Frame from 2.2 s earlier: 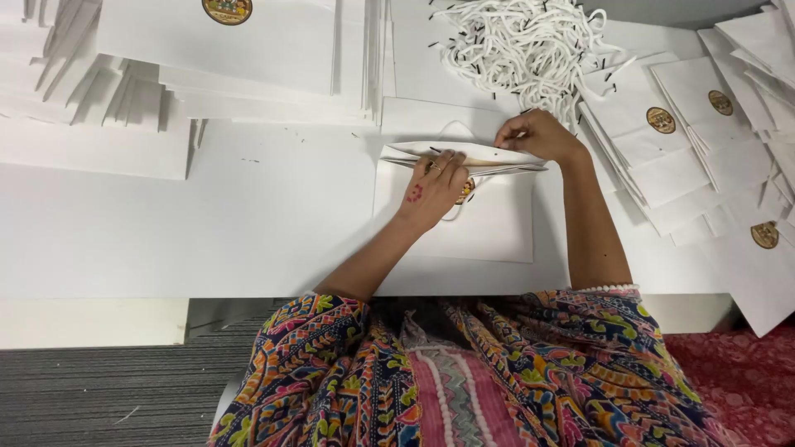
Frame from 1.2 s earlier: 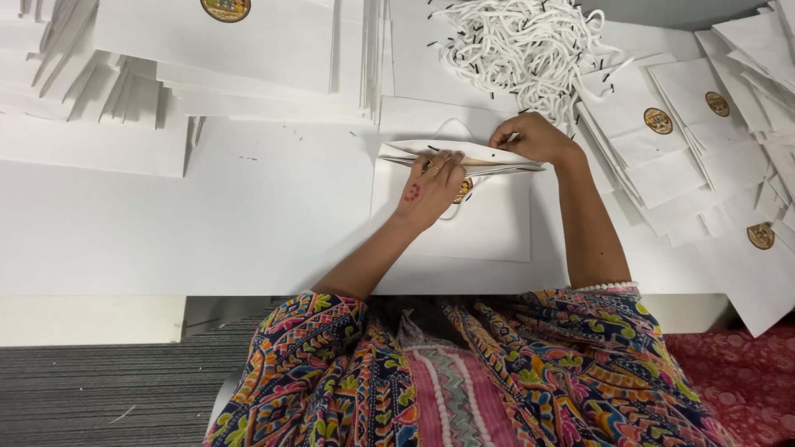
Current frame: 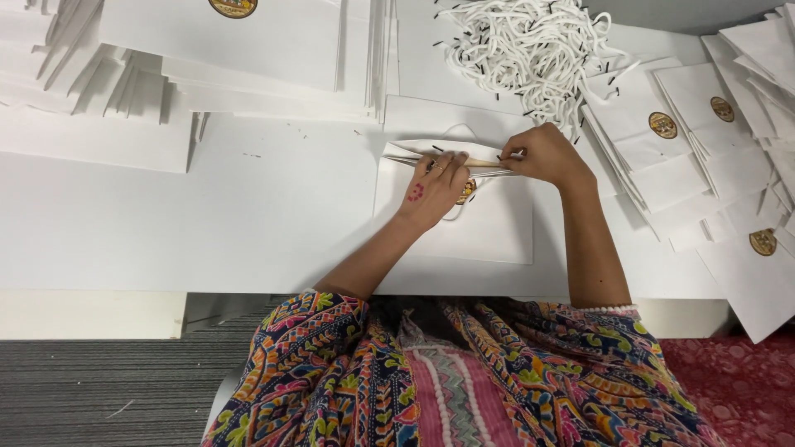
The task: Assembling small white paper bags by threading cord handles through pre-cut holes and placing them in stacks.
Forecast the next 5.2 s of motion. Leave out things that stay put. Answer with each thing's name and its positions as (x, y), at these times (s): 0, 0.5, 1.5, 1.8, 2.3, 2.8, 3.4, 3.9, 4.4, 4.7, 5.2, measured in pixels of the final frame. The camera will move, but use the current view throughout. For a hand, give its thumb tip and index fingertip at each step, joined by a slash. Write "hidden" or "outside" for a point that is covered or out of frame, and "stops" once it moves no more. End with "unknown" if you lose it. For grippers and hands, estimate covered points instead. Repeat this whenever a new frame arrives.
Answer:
white paper bag with round logo: (457, 199) (457, 199) (457, 200) (458, 200) (459, 195) (469, 193) (434, 90) (155, 37) hidden hidden hidden
white cord handle with black tips: (470, 129) (471, 129) (496, 142) (521, 124) (498, 135) (494, 128) (498, 62) hidden hidden hidden hidden
left hand: (455, 178)/(456, 175) (454, 180)/(456, 174) (455, 181)/(457, 176) (456, 181)/(456, 176) (450, 173)/(448, 144) (445, 170)/(442, 146) (433, 152)/(410, 134) (172, 54)/(109, 37) unknown
right hand: (509, 164)/(506, 158) (513, 164)/(509, 158) (507, 148)/(503, 143) (518, 122)/(522, 108) (516, 113)/(529, 117) (527, 164)/(530, 127) (512, 114)/(524, 96) (461, 113)/(471, 98) (463, 123)/(476, 108) (464, 125)/(477, 109) (459, 124)/(472, 105)

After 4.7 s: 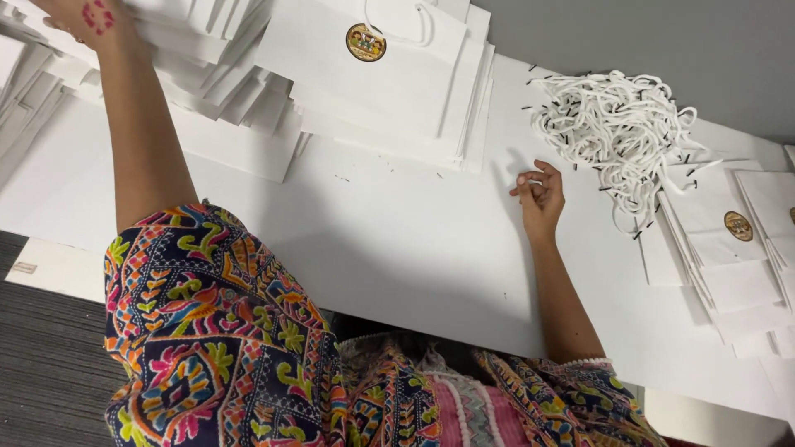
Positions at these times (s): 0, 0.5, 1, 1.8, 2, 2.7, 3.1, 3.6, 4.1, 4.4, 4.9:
white paper bag with round logo: (774, 228) (774, 228) (774, 228) outside (778, 203) (546, 251) (540, 246) (531, 242) (537, 255) stops
white cord handle with black tips: hidden hidden hidden hidden hidden hidden hidden (567, 121) (675, 110) (591, 197) (547, 219)
left hand: outside (332, 34)/(253, 3) (527, 225)/(519, 181) (516, 226)/(517, 189) (516, 225)/(516, 189) (535, 228)/(520, 172) (522, 230)/(511, 184) (519, 228)/(511, 180) (521, 226)/(515, 188) (497, 212)/(513, 190) (488, 209)/(506, 189)
right hand: (521, 176)/(535, 164) (515, 174)/(531, 159) (645, 188)/(675, 179) outside (776, 228)/(775, 228) (624, 222)/(613, 217) (608, 190)/(611, 186) (554, 124)/(564, 124) (689, 104)/(669, 110) (599, 179)/(590, 183) (506, 241)/(509, 231)

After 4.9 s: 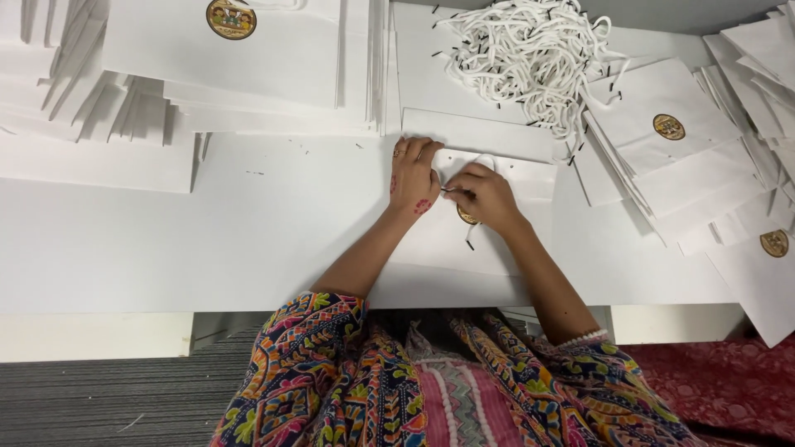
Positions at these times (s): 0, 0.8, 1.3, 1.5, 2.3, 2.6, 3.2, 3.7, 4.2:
white cord handle with black tips: (483, 168) (476, 182) (476, 183) (477, 183) (477, 182) (478, 178) (477, 185) (483, 186) (475, 182)
left hand: (426, 170)/(438, 145) (423, 170)/(438, 146) (427, 172)/(439, 149) (428, 173)/(440, 148) (430, 173)/(441, 152) (428, 173)/(441, 152) (431, 171)/(439, 156) (447, 169)/(439, 158) (446, 167)/(438, 160)
right hand: (449, 198)/(450, 187) (459, 171)/(463, 169) (454, 172)/(458, 170) (456, 172)/(454, 165) (445, 169)/(454, 167) (442, 164)/(454, 163) (440, 165)/(451, 158) (450, 153)/(452, 153) (451, 149)/(450, 134)

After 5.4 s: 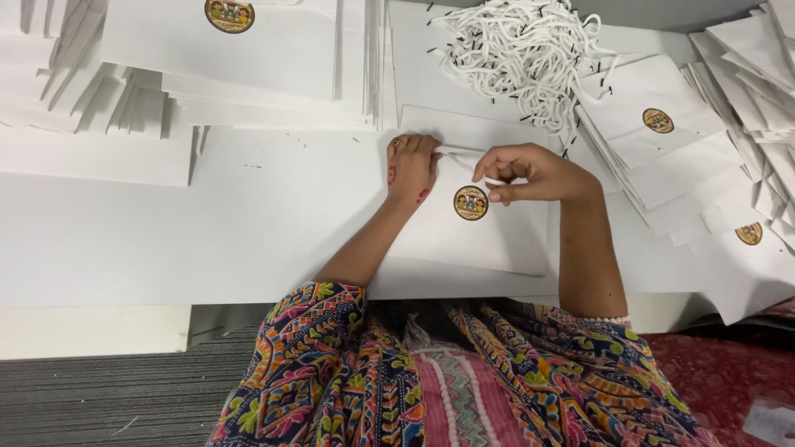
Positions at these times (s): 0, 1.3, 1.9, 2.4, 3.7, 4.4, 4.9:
white cord handle with black tips: (487, 178) (480, 194) (489, 202) (492, 204) (490, 199) (492, 194) (504, 209)
left hand: (438, 153)/(437, 145) (451, 204)/(464, 205) (488, 177)/(488, 161) (493, 180)/(489, 150) (490, 176)/(490, 169) stops
right hand: (487, 197)/(475, 180) (527, 153)/(534, 146) (514, 157)/(515, 152) (517, 166)/(529, 163) (505, 169)/(524, 159) (499, 177)/(528, 163) (536, 194)/(530, 192)

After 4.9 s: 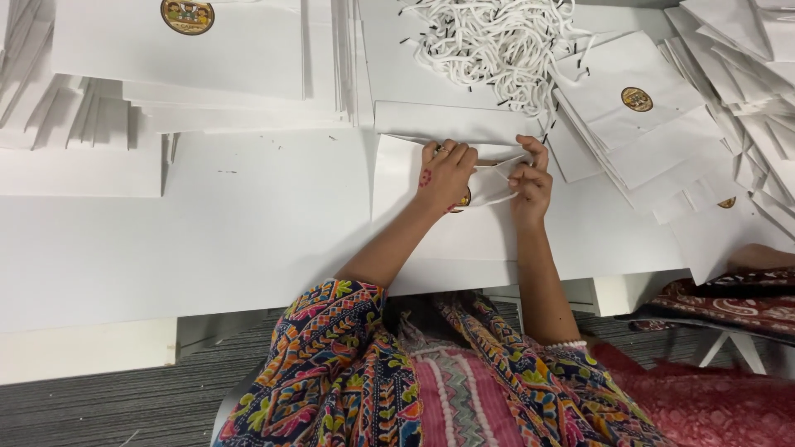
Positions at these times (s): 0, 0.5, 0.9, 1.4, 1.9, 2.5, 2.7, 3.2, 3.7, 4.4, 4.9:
white cord handle with black tips: (488, 202) (477, 186) (473, 187) (470, 190) (460, 196) (460, 200) stops
white cord handle with black tips: hidden hidden hidden (504, 91) (445, 120) (444, 129) (443, 133) (445, 133) stops
left hand: (473, 169)/(471, 163) (452, 186)/(425, 135) (433, 169)/(433, 158) (427, 163)/(431, 162) (429, 165)/(419, 159) (426, 168)/(417, 158) (433, 170)/(417, 159) (430, 170)/(419, 159) (434, 169)/(419, 160) (432, 169)/(419, 158) (427, 167)/(419, 158)
right hand: (519, 185)/(513, 184) (517, 163)/(520, 163) (524, 110)/(526, 101) (511, 99)/(508, 91) (442, 104)/(443, 98) (429, 129)/(431, 124) (430, 136)/(428, 129) (434, 137)/(431, 130) (433, 139)/(427, 134) (437, 147)/(432, 146) (436, 149)/(431, 148)

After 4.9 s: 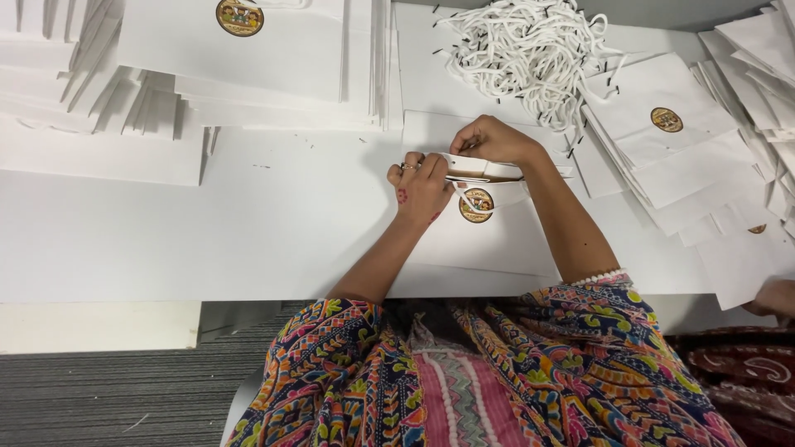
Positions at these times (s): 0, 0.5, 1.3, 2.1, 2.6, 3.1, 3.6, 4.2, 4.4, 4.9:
white cord handle with black tips: (471, 149) (468, 150) (467, 152) (485, 122) (483, 102) (478, 122) (474, 111) (479, 131) (478, 133) (478, 138)
left hand: (449, 176)/(443, 167) (452, 177)/(444, 171) (452, 177)/(443, 169) (452, 178)/(447, 168) (475, 191)/(489, 162) (472, 190)/(471, 183) (482, 197)/(484, 181) (497, 201)/(495, 181) stops
right hand: (460, 158)/(455, 156) (457, 168)/(455, 151) (454, 152)/(452, 151) (485, 113)/(483, 101) (508, 112)/(498, 85) (509, 161)/(516, 146) (498, 133)/(506, 131) (521, 150)/(518, 144) (523, 162)/(516, 156) (521, 157)/(518, 153)

